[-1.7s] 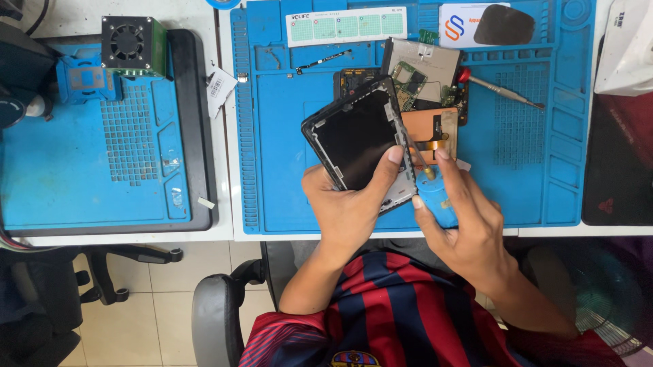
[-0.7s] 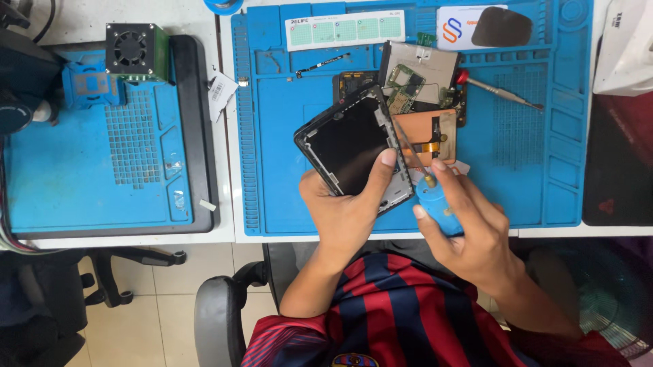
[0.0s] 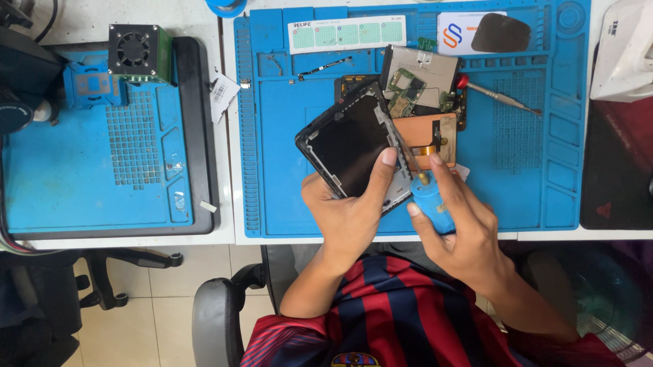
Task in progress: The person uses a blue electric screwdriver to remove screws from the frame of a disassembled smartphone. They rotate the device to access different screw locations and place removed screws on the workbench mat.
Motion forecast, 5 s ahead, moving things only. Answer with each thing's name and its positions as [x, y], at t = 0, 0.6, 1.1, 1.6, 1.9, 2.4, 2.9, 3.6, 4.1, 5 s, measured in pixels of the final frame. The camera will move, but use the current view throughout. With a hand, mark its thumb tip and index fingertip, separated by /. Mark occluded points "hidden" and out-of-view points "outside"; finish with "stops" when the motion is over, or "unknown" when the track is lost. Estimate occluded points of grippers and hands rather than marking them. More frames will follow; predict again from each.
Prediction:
black smartphone frame: [356, 149] [363, 161] [356, 158] [366, 155] [366, 155] [365, 155] [344, 159] [344, 159] [348, 157] [350, 158]
blue electric screwdriver: [433, 204] [466, 175] [434, 201] [437, 200] [437, 199] [439, 196] [456, 199] [431, 208] [427, 205] [430, 197]
left hand: [390, 153]/[388, 152] [396, 164]/[392, 162] [391, 160]/[387, 158] [398, 160]/[395, 155] [398, 160]/[394, 155] [397, 159]/[394, 155] [378, 159]/[375, 160] [379, 158]/[377, 156] [383, 159]/[380, 155] [383, 161]/[381, 158]
right hand: [415, 203]/[438, 156] [441, 178]/[479, 128] [417, 199]/[430, 155] [416, 198]/[442, 154] [418, 197]/[442, 151] [420, 196]/[444, 147] [436, 196]/[468, 145] [412, 210]/[432, 162] [408, 207]/[432, 156] [412, 198]/[436, 146]

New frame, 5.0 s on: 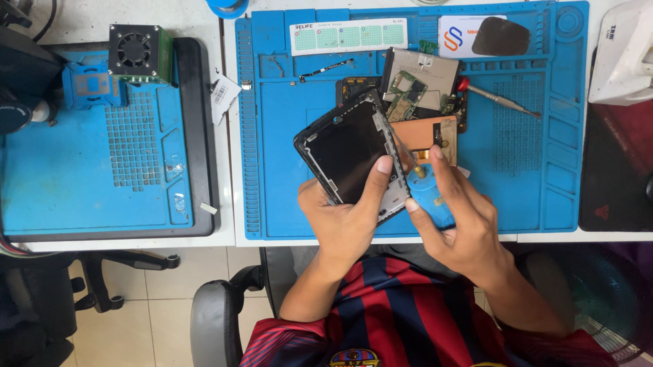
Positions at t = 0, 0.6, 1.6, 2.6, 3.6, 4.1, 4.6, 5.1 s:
black smartphone frame: [353, 158] [356, 159] [357, 163] [364, 161] [360, 160] [362, 159] [355, 169] [360, 172]
blue electric screwdriver: [431, 197] [435, 194] [436, 191] [435, 189] [434, 204] [431, 205] [438, 213] [430, 213]
left hand: [386, 161]/[383, 158] [388, 162]/[385, 159] [388, 167]/[386, 167] [393, 164]/[390, 158] [386, 161]/[380, 154] [387, 162]/[385, 156] [381, 170]/[381, 165] [388, 177]/[382, 151]
right hand: [412, 198]/[438, 146] [418, 197]/[443, 143] [422, 190]/[436, 143] [418, 188]/[440, 139] [415, 207]/[437, 154] [413, 210]/[438, 159] [422, 214]/[447, 165] [411, 217]/[432, 169]

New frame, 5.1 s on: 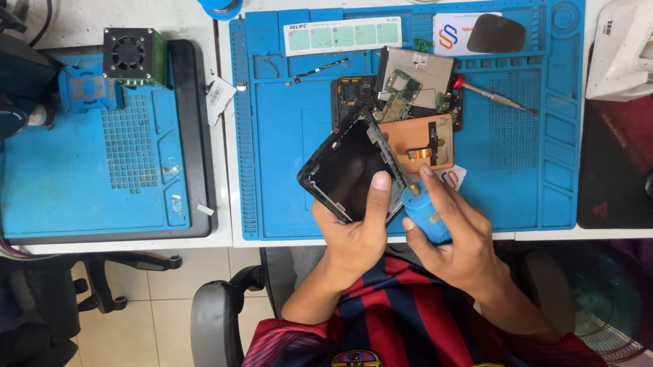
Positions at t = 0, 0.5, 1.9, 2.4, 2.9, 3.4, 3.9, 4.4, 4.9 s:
black smartphone frame: [354, 173] [351, 175] [328, 150] [378, 218] [368, 236] [373, 244] [401, 235] [406, 229] [403, 227]
blue electric screwdriver: [425, 213] [422, 210] [457, 203] [496, 186] [453, 142] [449, 143] [453, 85] [438, 159] [432, 164]
copper-backed display panel: [402, 143] [402, 143] [402, 143] [402, 143] [392, 189] [382, 169] [382, 104] [391, 101] [391, 101]
white product certificate card: [446, 179] [446, 179] [446, 179] [446, 179] [446, 179] [446, 179] [446, 179] [446, 179] [429, 207]
left hand: [382, 177]/[376, 151] [380, 178]/[377, 167] [283, 176]/[327, 138] [386, 258]/[350, 181] [364, 261]/[321, 195] [366, 268]/[330, 202] [395, 263]/[367, 192] [395, 254]/[369, 189] [390, 254]/[369, 191]
right hand: [407, 217]/[427, 169] [404, 213]/[424, 163] [430, 214]/[456, 153] [453, 201]/[491, 148] [434, 178]/[434, 113] [437, 162]/[441, 114] [438, 120]/[440, 54] [430, 187]/[439, 140] [425, 189]/[433, 149]

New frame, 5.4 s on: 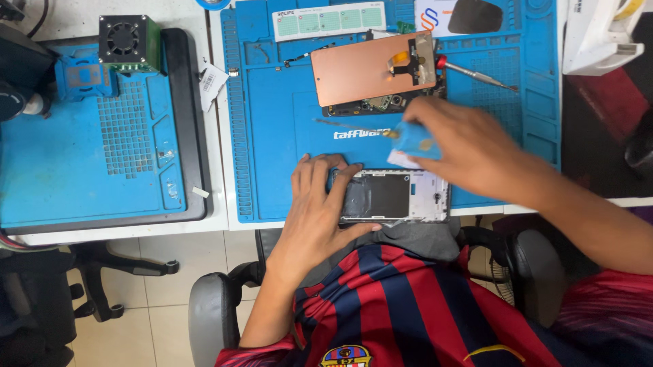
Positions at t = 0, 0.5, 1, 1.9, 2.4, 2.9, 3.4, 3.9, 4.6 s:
black smartphone frame: [390, 195] [396, 170] [392, 163] stops
blue electric screwdriver: [416, 141] [451, 100] [499, 44] [478, 143] [492, 209] [519, 179] [498, 173] [488, 172] [475, 166]
left hand: [380, 228]/[356, 164] [404, 217]/[372, 149] [471, 270]/[499, 251] [331, 142]/[320, 129] [293, 195]/[280, 198] [256, 45]/[259, 27] [286, 47]/[291, 42] [255, 55]/[282, 41] [291, 57]/[290, 57]
right hand: [410, 159]/[417, 119] [470, 10]/[492, 10] [465, 72]/[483, 35] [471, 171]/[432, 105] [488, 238]/[446, 193] [495, 201]/[473, 141] [482, 203]/[458, 139] [472, 196]/[451, 136] [451, 197]/[450, 133]

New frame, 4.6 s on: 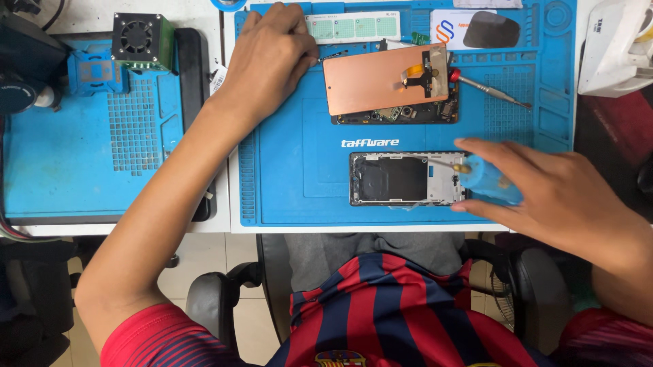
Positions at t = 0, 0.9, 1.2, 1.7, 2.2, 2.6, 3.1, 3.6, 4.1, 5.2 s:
black smartphone frame: [408, 179] [408, 179] [408, 179] [397, 159] [358, 102] [307, 95] [193, 89] [206, 84] [259, 90] [282, 94]
blue electric screwdriver: [490, 180] [442, 170] [438, 165] [449, 175] [443, 148] [479, 150] [436, 177] [442, 171] [447, 151] [440, 170]
left hand: [306, 58]/[305, 58] [281, 82]/[276, 79] [310, 141]/[306, 137] [372, 201]/[345, 114] [328, 138]/[375, 92] [231, 116]/[333, 48] [140, 158]/[226, 47] [149, 137]/[248, 52] [194, 117]/[271, 51] [225, 114]/[302, 62]
right hand: [462, 211]/[465, 145] [429, 203]/[431, 152] [424, 196]/[427, 152] [432, 196]/[443, 155] [387, 180]/[430, 119] [443, 160]/[451, 88] [420, 195]/[411, 131] [427, 189]/[414, 125] [430, 172]/[423, 106] [423, 186]/[417, 121]

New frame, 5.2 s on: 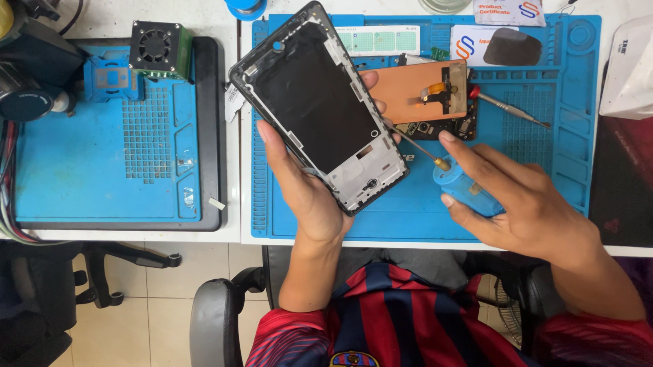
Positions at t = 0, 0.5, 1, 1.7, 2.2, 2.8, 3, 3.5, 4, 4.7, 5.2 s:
black smartphone frame: [318, 109] [300, 108] [323, 115] [357, 132] [373, 148] [338, 131] [303, 125] [289, 128] [312, 127] [361, 140] [379, 165]
blue electric screwdriver: [466, 188] [464, 195] [467, 191] [480, 182] [489, 176] [484, 192] [474, 213] [474, 222] [469, 212] [483, 185] [534, 174]
left hand: [257, 126]/[336, 74] [236, 127]/[311, 71] [262, 127]/[341, 81] [299, 139]/[382, 104] [321, 145]/[404, 123] [277, 140]/[356, 98] [244, 151]/[312, 94] [228, 162]/[288, 99] [249, 152]/[321, 94] [305, 145]/[386, 115] [324, 144]/[411, 144]
right hand: [446, 201]/[447, 138] [446, 209]/[441, 147] [448, 206]/[448, 141] [455, 197]/[464, 132] [464, 186]/[477, 121] [458, 203]/[468, 139] [456, 224]/[454, 165] [458, 233]/[458, 175] [455, 224]/[452, 164] [462, 200]/[470, 133] [511, 190]/[512, 113]

